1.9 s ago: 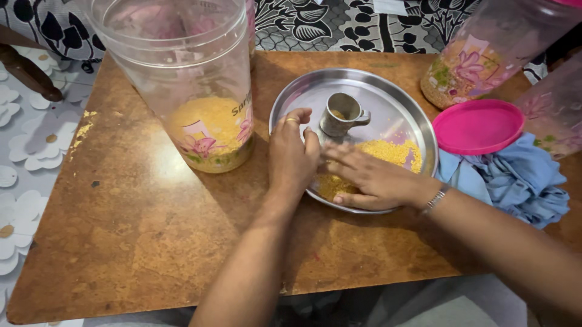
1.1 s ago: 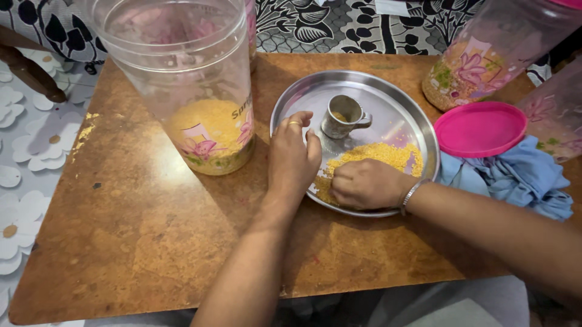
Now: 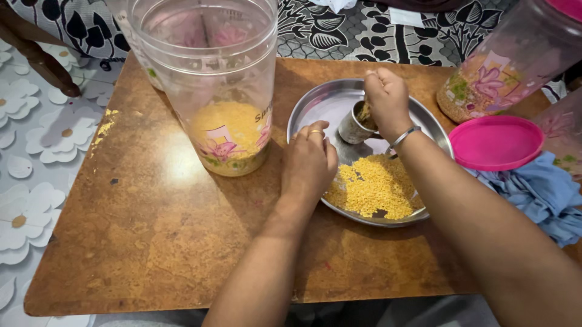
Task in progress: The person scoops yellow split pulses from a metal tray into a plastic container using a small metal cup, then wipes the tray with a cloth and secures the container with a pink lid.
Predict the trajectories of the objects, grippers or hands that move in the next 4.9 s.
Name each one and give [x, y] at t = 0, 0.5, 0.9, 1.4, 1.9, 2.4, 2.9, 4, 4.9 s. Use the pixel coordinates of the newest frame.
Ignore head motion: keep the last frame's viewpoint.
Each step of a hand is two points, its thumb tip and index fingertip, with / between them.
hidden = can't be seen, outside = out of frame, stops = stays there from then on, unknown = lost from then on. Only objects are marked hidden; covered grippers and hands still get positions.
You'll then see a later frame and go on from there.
yellow split pulses: [367, 111] [363, 111] [373, 190] [373, 190] [373, 190] [367, 204] [365, 215] [345, 201] [395, 163]
left hand: [326, 141]/[325, 124] [327, 141]/[325, 124] [327, 141]/[325, 124] [325, 140]/[325, 124] [317, 143]/[322, 121] stops
right hand: [369, 75]/[371, 92] [359, 79]/[361, 92] [356, 106]/[354, 102] [391, 167]/[382, 159] [381, 160]/[361, 158] [346, 185]/[329, 177] [356, 208]/[336, 201] [349, 217]/[346, 203] [388, 132]/[392, 146]

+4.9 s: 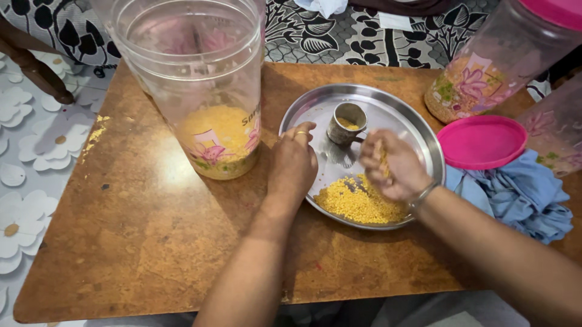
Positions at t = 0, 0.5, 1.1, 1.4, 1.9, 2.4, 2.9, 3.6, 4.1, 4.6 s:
small metal cup with handle: [346, 124] [346, 124] [346, 124] [346, 124] [346, 124] [346, 124] [346, 124] [346, 124] [348, 121] [387, 99]
yellow split pulses: [382, 162] [355, 113] [352, 115] [365, 201] stops
right hand: [375, 131]/[379, 145] [352, 69]/[353, 87] [350, 75]/[349, 93] [352, 79]/[353, 95] [351, 116]/[343, 110] [348, 114]/[346, 109] [349, 114]/[345, 108] [359, 88]/[382, 104] [346, 133]/[365, 131] [393, 115]/[398, 106]

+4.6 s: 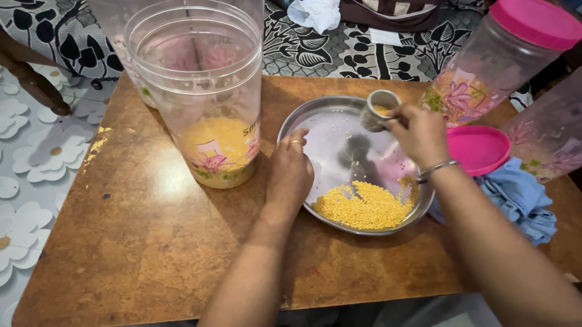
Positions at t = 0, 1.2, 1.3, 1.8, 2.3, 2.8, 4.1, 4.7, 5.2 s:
small metal cup with handle: [380, 110] [396, 128] stops
left hand: [298, 154]/[305, 131] [290, 149]/[280, 123] [291, 149]/[280, 122] [284, 144]/[278, 124] [281, 145]/[277, 125] [281, 144]/[277, 124] [282, 146]/[280, 125] stops
right hand: [386, 125]/[390, 117] [324, 129]/[340, 105] [320, 136]/[327, 109] [325, 201]/[307, 197] [370, 162]/[349, 152] [326, 149]/[308, 140] [391, 209]/[373, 186] [415, 197]/[398, 177] [397, 212]/[406, 224]

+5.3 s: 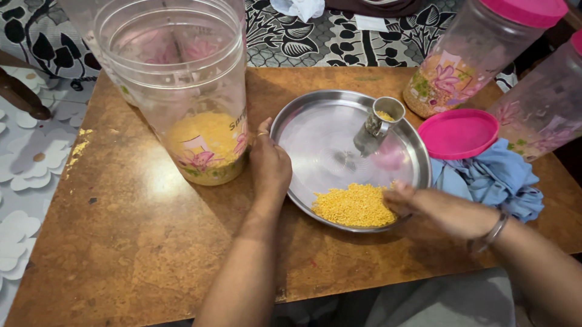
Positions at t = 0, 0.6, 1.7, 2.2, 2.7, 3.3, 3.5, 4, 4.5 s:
yellow split pulses: [355, 206] [355, 206] [342, 213] [341, 216] [326, 214] [325, 207] [325, 207] [328, 205] [364, 170]
right hand: [399, 184]/[388, 194] [380, 190]/[360, 174] [335, 188]/[309, 193] [330, 201]/[309, 201] [326, 220]/[300, 201] [321, 218]/[310, 207] [319, 218]/[313, 208] [312, 208]/[327, 205] [348, 144]/[363, 158]

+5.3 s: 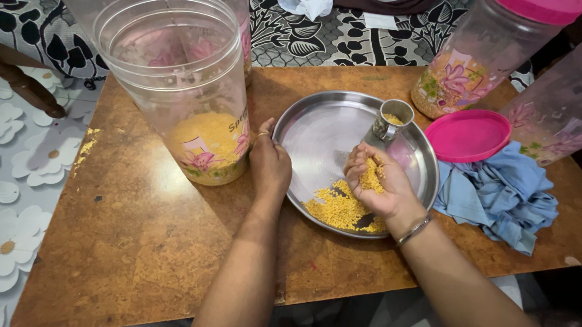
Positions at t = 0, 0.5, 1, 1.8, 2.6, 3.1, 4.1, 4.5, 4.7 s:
yellow split pulses: [371, 177] [369, 184] [368, 191] [373, 185] [417, 100] [390, 110] [334, 212] stops
right hand: [365, 145]/[366, 150] [371, 145]/[372, 157] [381, 140]/[380, 169] [381, 141]/[385, 169] [439, 47]/[428, 79] [411, 57]/[406, 90] [364, 126]/[372, 148] [340, 195]/[330, 169] [337, 183]/[366, 182]

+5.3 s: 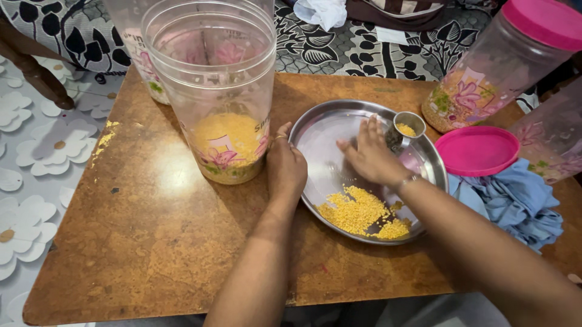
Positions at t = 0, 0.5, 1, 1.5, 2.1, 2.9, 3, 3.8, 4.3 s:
small metal cup with handle: [406, 131] [406, 131] [406, 131] [406, 131] [394, 122] stops
yellow split pulses: [358, 213] [358, 213] [358, 213] [358, 213] [358, 213] [358, 213] [357, 220] [367, 225] [369, 223]
right hand: [340, 140]/[367, 119] [343, 148]/[363, 130] [340, 124]/[347, 106] [361, 193]/[338, 174] [413, 163]/[402, 144] [355, 184]/[337, 163] [351, 204]/[322, 190] [365, 205]/[336, 207] [387, 169]/[348, 182]

